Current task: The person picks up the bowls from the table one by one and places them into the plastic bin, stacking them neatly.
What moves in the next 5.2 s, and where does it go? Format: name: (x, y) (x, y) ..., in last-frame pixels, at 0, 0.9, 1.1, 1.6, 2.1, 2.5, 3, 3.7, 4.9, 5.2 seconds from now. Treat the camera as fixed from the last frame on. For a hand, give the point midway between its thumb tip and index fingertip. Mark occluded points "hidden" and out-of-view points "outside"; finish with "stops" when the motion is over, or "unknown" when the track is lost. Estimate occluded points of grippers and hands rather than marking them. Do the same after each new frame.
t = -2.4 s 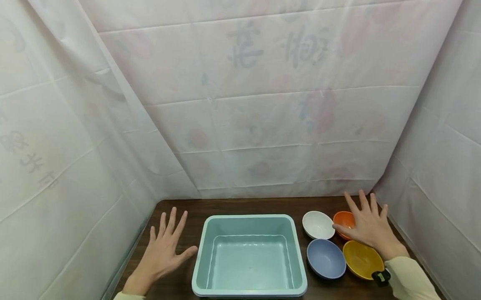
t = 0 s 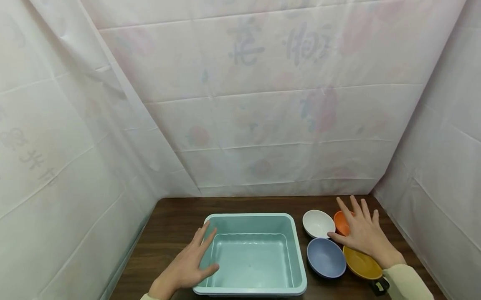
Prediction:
right hand: (327, 216) (313, 214) (309, 214) (302, 216) unknown

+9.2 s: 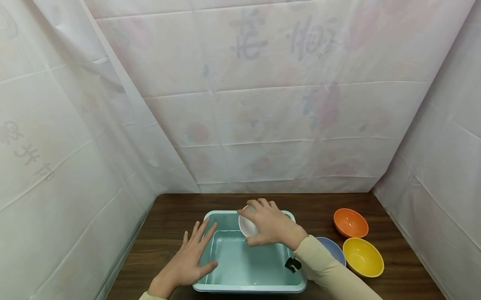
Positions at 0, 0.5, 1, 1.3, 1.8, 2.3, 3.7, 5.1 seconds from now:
white bowl: (256, 222) (255, 225) (253, 229) (252, 232) (250, 235) (249, 239) (246, 244) (245, 249)
right hand: (235, 227) (234, 231) (232, 235) (230, 238) (229, 241) (227, 246) (225, 251) (224, 258)

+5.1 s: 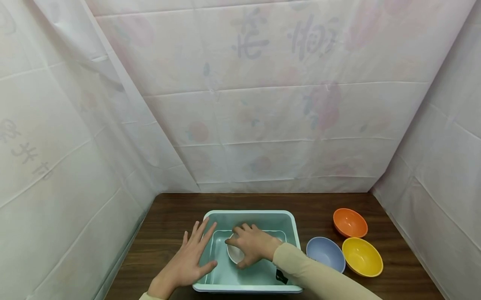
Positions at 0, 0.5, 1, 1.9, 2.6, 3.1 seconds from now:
right hand: (224, 257) (223, 259) (223, 260) (223, 259) (223, 252) (226, 240)

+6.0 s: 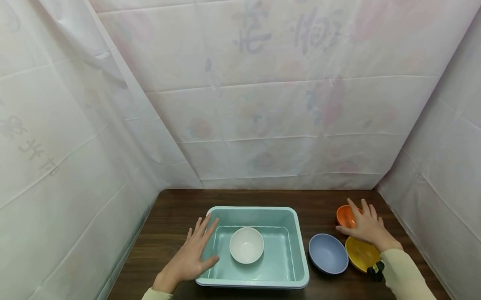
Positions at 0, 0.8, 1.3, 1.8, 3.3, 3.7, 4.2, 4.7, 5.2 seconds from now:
orange bowl: (354, 219) (354, 219) (353, 219) (352, 217) (331, 203) (330, 203) (323, 202) (316, 201) (308, 201)
right hand: (337, 214) (336, 216) (337, 217) (336, 216) (313, 204) (311, 203) (305, 203) (298, 203) (286, 205)

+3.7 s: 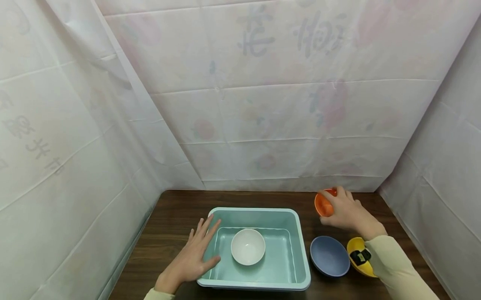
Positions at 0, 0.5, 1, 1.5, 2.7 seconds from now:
orange bowl: (332, 205) (325, 204) (318, 203) (309, 203) (278, 209)
right hand: (313, 205) (307, 205) (300, 204) (287, 206) (259, 214)

